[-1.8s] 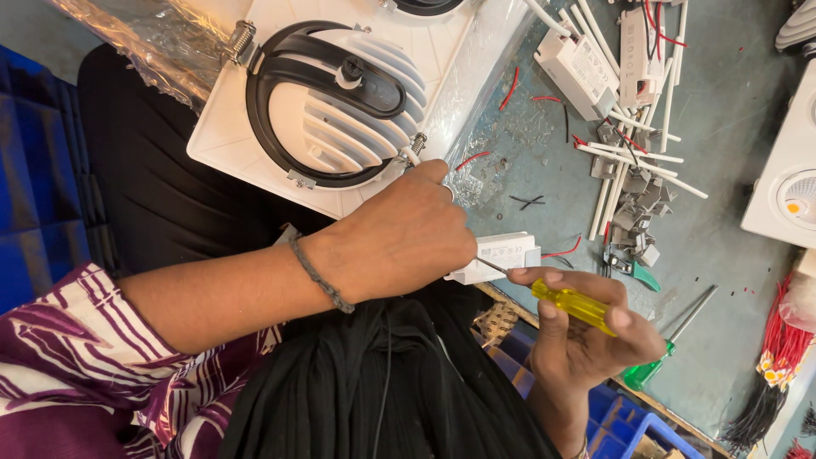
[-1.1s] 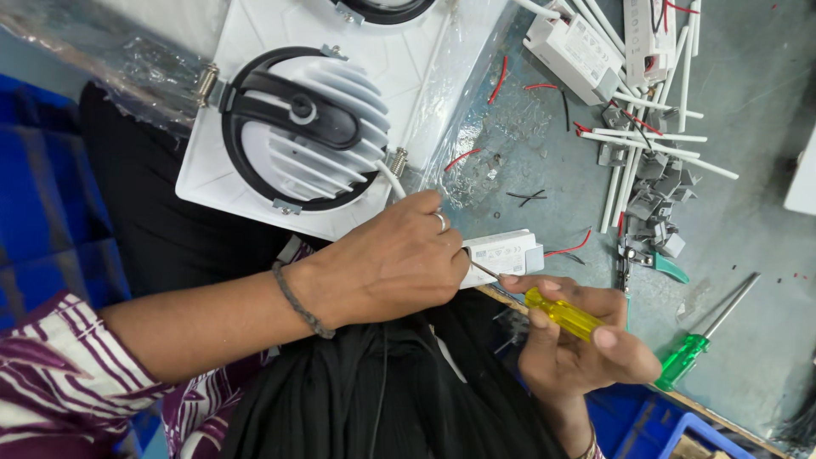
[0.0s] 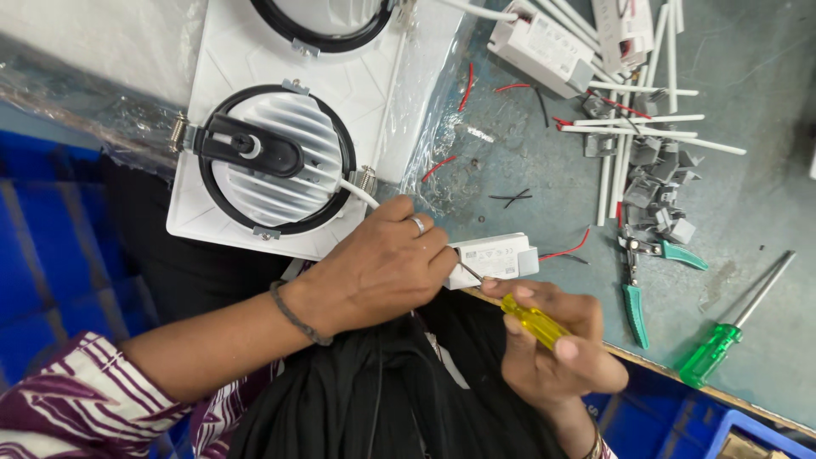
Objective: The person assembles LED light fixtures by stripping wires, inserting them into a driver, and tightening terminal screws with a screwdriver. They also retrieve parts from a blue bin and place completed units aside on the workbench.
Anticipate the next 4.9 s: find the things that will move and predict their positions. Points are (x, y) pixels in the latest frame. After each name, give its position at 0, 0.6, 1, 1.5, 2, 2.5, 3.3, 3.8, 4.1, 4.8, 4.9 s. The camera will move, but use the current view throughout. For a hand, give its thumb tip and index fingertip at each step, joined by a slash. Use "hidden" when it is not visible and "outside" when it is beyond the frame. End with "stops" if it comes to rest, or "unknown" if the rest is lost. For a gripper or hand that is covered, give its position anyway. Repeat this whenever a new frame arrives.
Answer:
yellow-handled screwdriver: (525, 314) (539, 165) (493, 125) stops
white LED driver: (492, 259) (498, 266) (507, 245) (503, 239) (503, 239) (503, 239) (503, 239) (503, 239) (490, 237) (515, 238) (511, 237)
small grey plastic cap: hidden hidden hidden (595, 144) (599, 154) (580, 158) (569, 193) (560, 222) (512, 230) (479, 229) (477, 229)
left hand: (434, 268)/(425, 267) (451, 272)/(444, 228) (462, 265)/(460, 215) (462, 250)/(465, 205) (440, 239)/(484, 209) (328, 167)/(340, 140) (582, 210)/(574, 206) (455, 271)/(468, 214) (437, 269)/(446, 212) (432, 262)/(433, 250) (429, 266)/(430, 250)
right hand: (516, 308)/(568, 333) (541, 184)/(560, 199) (557, 111)/(565, 98) (594, 156)/(612, 135) (582, 152)/(600, 142) (592, 161)/(587, 137) (652, 109)/(660, 92) (569, 240)/(583, 200) (523, 250)/(530, 209) (509, 247)/(506, 208) (511, 245)/(509, 208)

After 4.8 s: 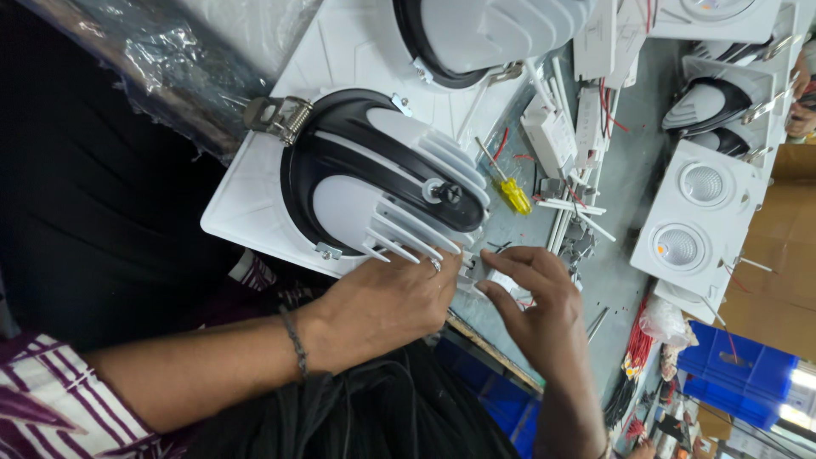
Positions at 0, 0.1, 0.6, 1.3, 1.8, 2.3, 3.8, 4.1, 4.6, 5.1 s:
green-handled screwdriver: (593, 331) (593, 331) (593, 331) (593, 331) (628, 355) (612, 370) (579, 334) stops
white LED driver: (549, 138) (549, 138) (549, 138) (549, 138) (549, 138) (549, 138) (532, 128) (532, 112) (467, 208) (481, 212)
small grey plastic cap: (474, 270) (475, 270) (477, 268) (500, 287) stops
white twin LED light fixture: (402, 115) (402, 115) (402, 115) (402, 115) (402, 115) (402, 115) (402, 115) (402, 115) (392, 105) (366, 110)
left hand: (420, 288)/(421, 277) (419, 292)/(421, 276) (425, 279)/(426, 256) (378, 300)/(392, 242) (403, 302)/(432, 238) (407, 299)/(442, 238) (524, 78)/(518, 78) (518, 78)/(511, 80) (436, 182)/(426, 185) (427, 212)/(427, 209)
right hand: (479, 284)/(487, 253) (482, 284)/(490, 254) (471, 291)/(473, 270) (600, 317)/(617, 323) (674, 372)/(645, 360) (632, 360)/(604, 346) (562, 267)/(574, 257) (508, 120)/(544, 70) (471, 226)/(473, 194) (535, 243)/(552, 219)

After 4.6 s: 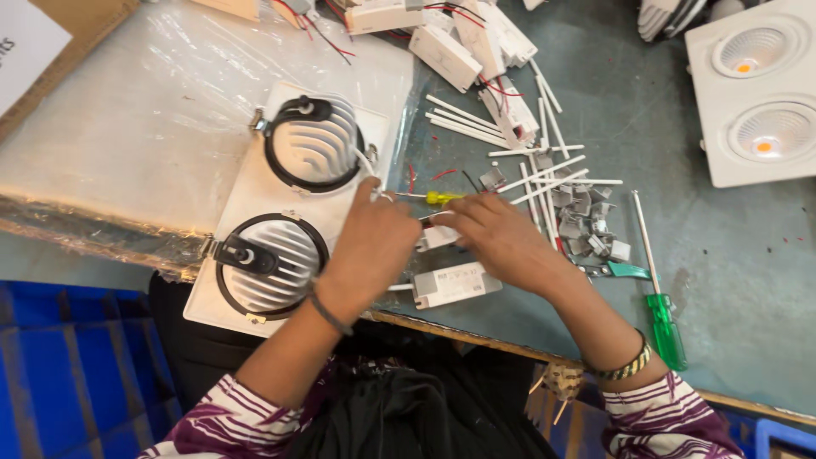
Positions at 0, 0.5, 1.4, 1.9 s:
small grey plastic cap: hidden hidden (564, 239) (527, 259)
left hand: (402, 229)/(401, 235) (408, 255)/(412, 252) (394, 260)/(398, 254) (397, 263)/(402, 261)
right hand: (461, 246)/(437, 221) (520, 229)/(514, 200) (565, 240)/(582, 232) (535, 276)/(541, 272)

